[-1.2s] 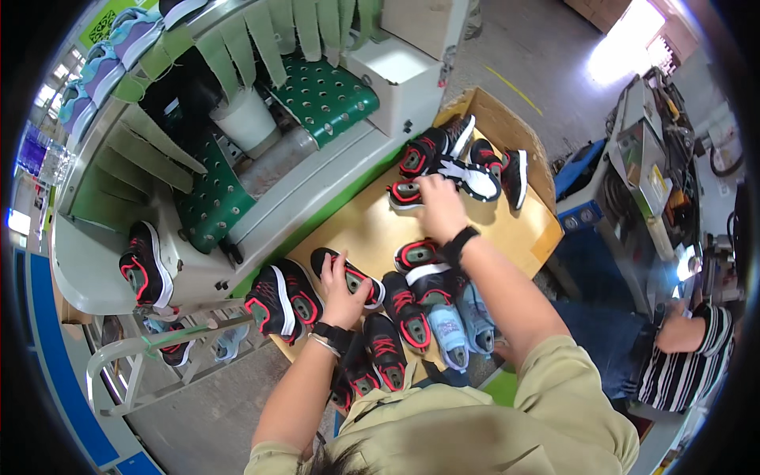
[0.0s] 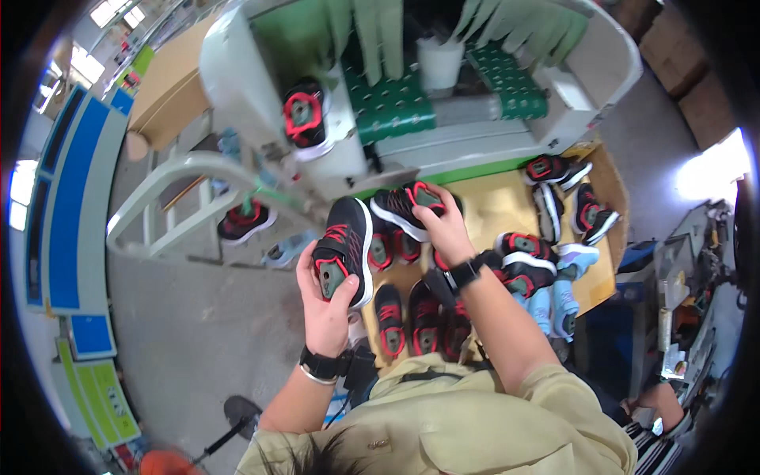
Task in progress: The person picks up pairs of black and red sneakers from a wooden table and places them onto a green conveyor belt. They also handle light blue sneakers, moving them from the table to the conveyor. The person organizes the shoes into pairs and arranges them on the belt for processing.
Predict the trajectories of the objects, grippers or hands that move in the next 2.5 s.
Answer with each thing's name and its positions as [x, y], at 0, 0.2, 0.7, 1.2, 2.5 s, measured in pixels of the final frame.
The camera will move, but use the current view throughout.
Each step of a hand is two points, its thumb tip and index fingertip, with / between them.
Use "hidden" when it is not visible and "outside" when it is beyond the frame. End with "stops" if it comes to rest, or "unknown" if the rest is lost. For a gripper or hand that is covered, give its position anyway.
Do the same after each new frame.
black and red sneaker: [344, 252] [393, 151] [405, 48] stops
black and red sneaker: [410, 208] [490, 133] [487, 47] stops
black and red sneaker: [584, 208] [584, 208] [584, 208] [577, 201] [505, 126]
black and red sneaker: [406, 243] [406, 243] [406, 243] [406, 243] [385, 105]
left hand: [351, 280]/[316, 242] [401, 177]/[364, 136] [396, 138]/[382, 99] [429, 265]/[433, 248] [413, 116]/[374, 78]
right hand: [413, 211]/[425, 185] [495, 147]/[520, 120] [512, 209]/[503, 174] [566, 215]/[591, 208] [505, 153]/[533, 120]

